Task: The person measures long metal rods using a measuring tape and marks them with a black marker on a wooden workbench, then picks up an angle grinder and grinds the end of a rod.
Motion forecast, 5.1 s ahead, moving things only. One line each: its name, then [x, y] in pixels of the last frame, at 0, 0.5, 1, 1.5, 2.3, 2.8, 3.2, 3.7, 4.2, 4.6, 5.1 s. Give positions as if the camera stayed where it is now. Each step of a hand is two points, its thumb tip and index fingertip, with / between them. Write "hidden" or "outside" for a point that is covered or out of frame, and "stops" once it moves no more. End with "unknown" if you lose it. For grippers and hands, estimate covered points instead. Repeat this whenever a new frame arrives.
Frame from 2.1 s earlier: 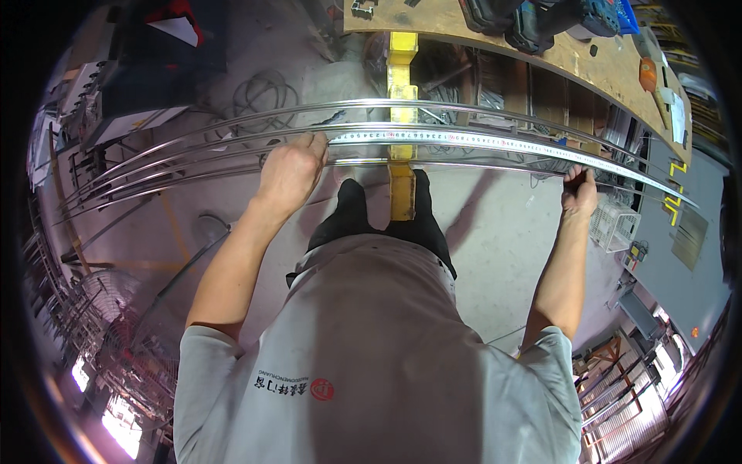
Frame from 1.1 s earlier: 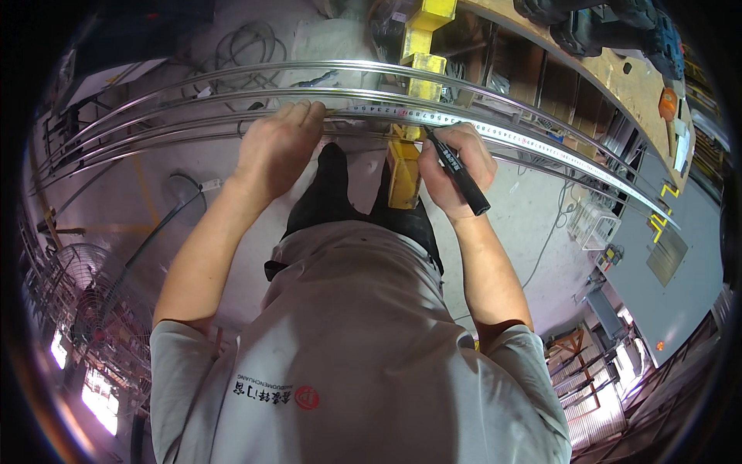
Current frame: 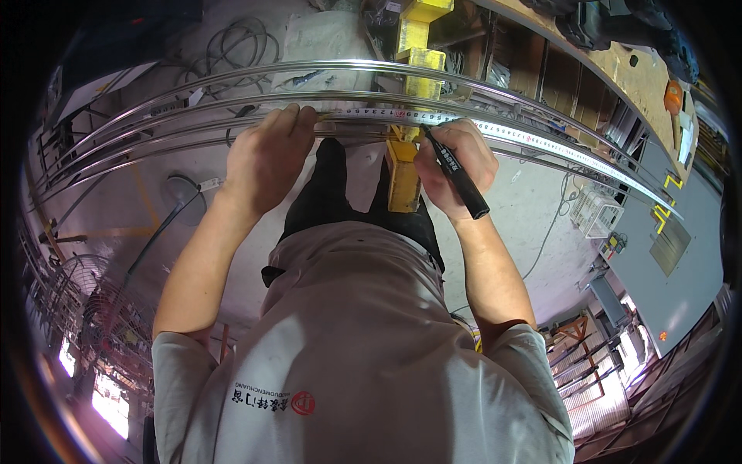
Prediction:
yellow tape measure: [327, 116] [326, 115] [327, 114] [325, 113] [287, 187] [410, 270] [472, 237] [427, 221] [365, 233] [349, 240] [306, 234]
black marker: [456, 173] [457, 173] [455, 171] [452, 172] [569, 210] [576, 206] [586, 203] [581, 222] [590, 220] [589, 228] [571, 158]
long steel rod: [365, 122] [365, 122] [365, 122] [365, 122] [365, 122] [365, 122] [365, 122] [365, 122] [365, 122] [365, 122] [409, 90]
left hand: [309, 135]/[308, 117] [310, 132]/[307, 117] [310, 130]/[305, 119] [309, 132]/[307, 117] [304, 163]/[306, 151] [455, 251]/[451, 244] [499, 224]/[495, 214] [455, 205]/[451, 206] [401, 215]/[401, 212] [386, 221]/[386, 222] [329, 200]/[335, 190]
right hand: [432, 142]/[439, 136] [434, 140]/[440, 137] [432, 142]/[438, 137] [430, 144]/[434, 138] [569, 194]/[563, 185] [579, 190]/[576, 189] [585, 186]/[583, 183] [587, 203]/[586, 200] [593, 201]/[593, 197] [600, 211]/[600, 204] [582, 153]/[576, 150]

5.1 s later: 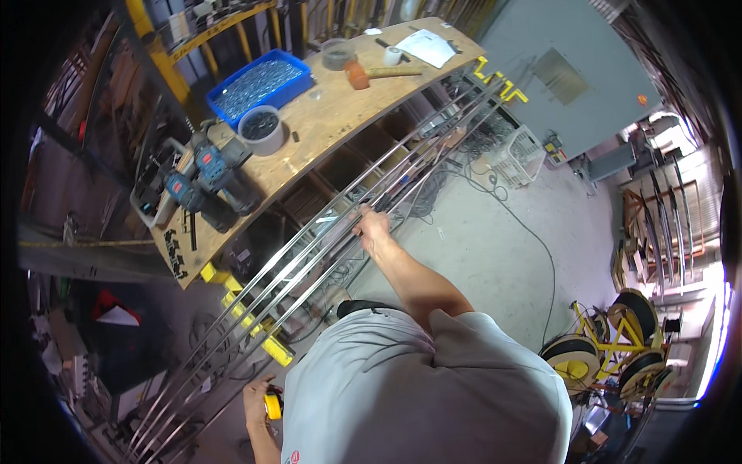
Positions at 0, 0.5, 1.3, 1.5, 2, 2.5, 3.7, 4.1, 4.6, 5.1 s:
yellow tape measure: [272, 405] [239, 398] [261, 382] [251, 368] [334, 345] [419, 248] [470, 125] [490, 112] [486, 111] [478, 113]
black marker: [364, 217] [408, 232] [404, 207] [404, 208] [404, 218] [413, 222] [506, 92] hidden hidden hidden
long steel rod: [284, 292] [263, 325] [254, 346] [250, 338] [304, 293] hidden hidden hidden hidden hidden
left hand: [265, 382]/[270, 376] [225, 393]/[231, 393] [240, 375]/[247, 371] [236, 364]/[240, 360] [319, 322]/[320, 313] [420, 223]/[401, 207] [459, 127]/[460, 131] [466, 129]/[468, 129] [461, 125]/[465, 127] [452, 130]/[455, 133]
right hand: [364, 204]/[361, 209] [392, 212]/[390, 217] [397, 188]/[395, 197] [395, 188]/[395, 198] [391, 229]/[393, 233] [420, 226]/[404, 220] [498, 89]/[496, 93] [513, 71]/[513, 74] stops

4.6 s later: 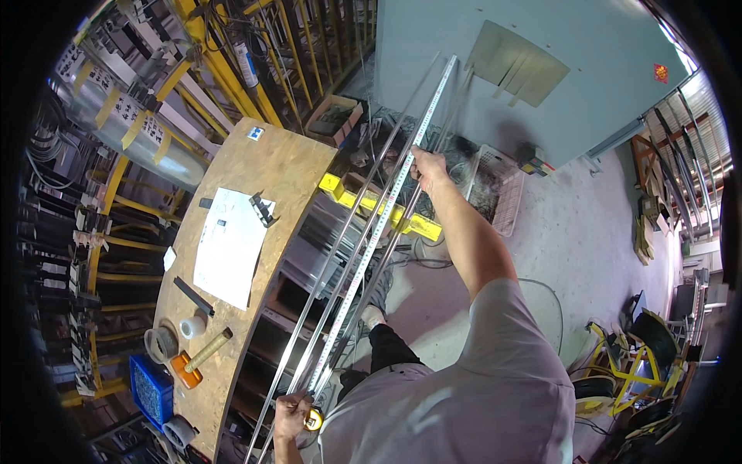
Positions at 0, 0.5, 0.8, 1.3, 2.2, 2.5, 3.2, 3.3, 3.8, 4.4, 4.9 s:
yellow tape measure: [312, 419] [308, 415] [305, 410] [305, 403] outside outside outside outside outside outside outside
black marker: hidden hidden hidden [357, 320] [346, 331] [350, 310] [305, 438] outside outside outside outside
left hand: [307, 400]/[310, 408] [303, 399]/[307, 403] [302, 393]/[305, 399] [305, 382]/[305, 389] outside outside outside outside outside outside outside
right hand: [409, 147]/[411, 154] [408, 149]/[407, 157] [407, 150]/[405, 158] [342, 325]/[343, 327] [333, 324]/[333, 328] [338, 298]/[337, 302] [289, 426]/[292, 432] outside outside [263, 458]/[264, 458] outside

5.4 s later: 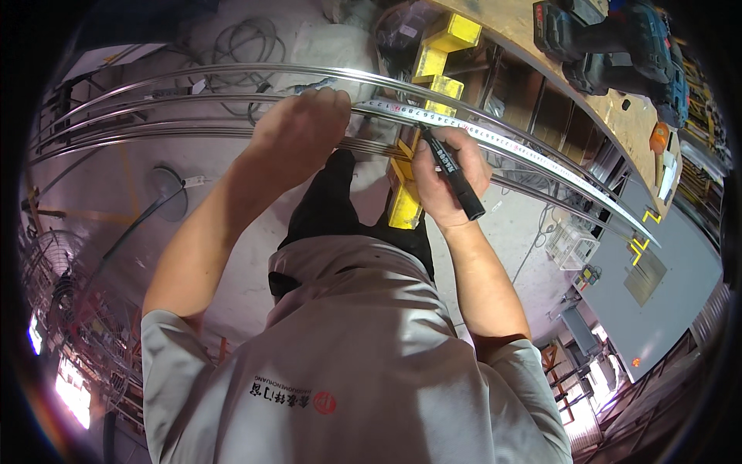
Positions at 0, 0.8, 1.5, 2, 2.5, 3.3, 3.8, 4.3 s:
yellow tape measure: [355, 107] [354, 109] [353, 109] [351, 111] [349, 111] [350, 109] [391, 260] [517, 275]
black marker: [452, 173] [439, 174] [440, 173] [441, 175] [440, 175] [486, 224] [572, 265] [602, 262]
left hand: [329, 124]/[331, 112] [328, 125]/[338, 105] [329, 125]/[337, 103] [319, 129]/[331, 104] [319, 129]/[329, 106] [322, 124]/[328, 110] [424, 251]/[428, 231] [532, 262]/[526, 260]
right hand: [423, 142]/[439, 134] [417, 140]/[430, 139] [417, 144]/[428, 139] [418, 147]/[429, 140] [418, 147]/[428, 142] [465, 192]/[473, 190] [574, 252]/[572, 246] [610, 257]/[609, 248]

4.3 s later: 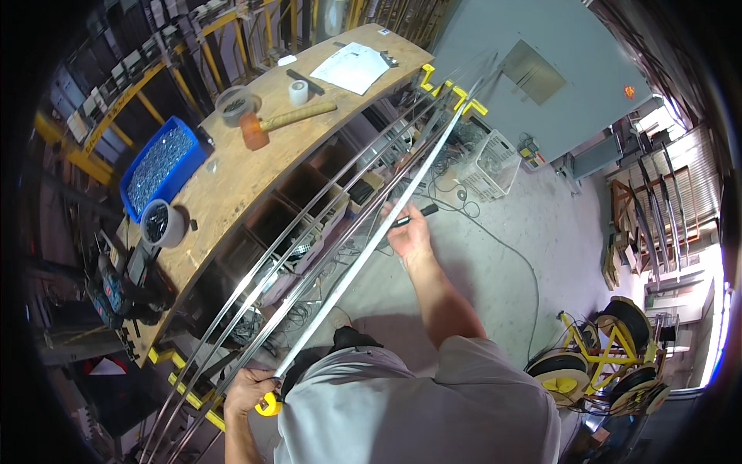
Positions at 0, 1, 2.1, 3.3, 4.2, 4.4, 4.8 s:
yellow tape measure: [268, 404] [267, 378] [237, 361] [269, 373] hidden hidden hidden
black marker: [414, 216] [385, 214] [367, 198] [383, 230] [356, 222] [361, 231] [357, 201]
long steel rod: [238, 319] [238, 319] [227, 342] [259, 358] hidden hidden hidden
long steel rod: [225, 307] [225, 307] [225, 307] [225, 307] [242, 290] [242, 293] [250, 311]
left hand: [275, 383]/[280, 382] [281, 359]/[279, 365] [218, 355]/[224, 352] [248, 359]/[259, 362] [242, 298]/[235, 300] [242, 301]/[236, 306] [246, 325]/[242, 327]
right hand: [410, 202]/[396, 203] [369, 209]/[364, 211] [350, 187]/[347, 187] [372, 210]/[371, 219] [342, 228]/[343, 241] [348, 235]/[350, 250] [342, 205]/[341, 220]

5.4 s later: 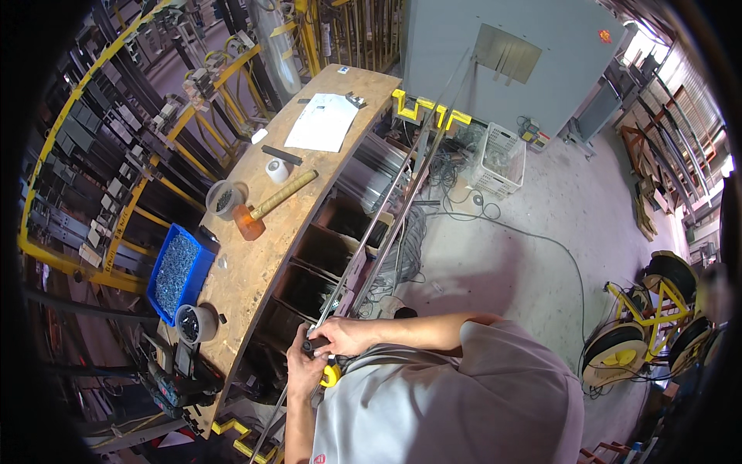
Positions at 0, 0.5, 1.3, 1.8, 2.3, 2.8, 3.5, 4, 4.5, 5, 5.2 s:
yellow tape measure: [329, 374] [335, 370] [339, 338] [345, 321] [364, 268] [359, 280] [357, 289] [354, 292] [352, 295] [351, 291] [352, 289]
black marker: [315, 345] [354, 297] [375, 295] [453, 116] [446, 124] [446, 123] [443, 127] stops
long steel rod: [313, 332] [383, 145] stops
left hand: [325, 352]/[313, 327] [341, 355]/[340, 342] [348, 317]/[352, 323] [342, 319]/[347, 326] [363, 265]/[364, 273] [351, 292]/[351, 303] [341, 304]/[345, 316] [338, 299]/[344, 308] [337, 306]/[338, 317] [338, 297]/[342, 310] [337, 297]/[340, 309]
right hand: [324, 353]/[319, 344] [352, 315]/[358, 313] [356, 300]/[356, 305] [442, 120]/[440, 124] [432, 124]/[431, 125] [434, 124]/[434, 125] [429, 127]/[428, 130] [423, 134]/[422, 136] [421, 137]/[421, 139] [422, 133]/[422, 136] [423, 131]/[423, 133]

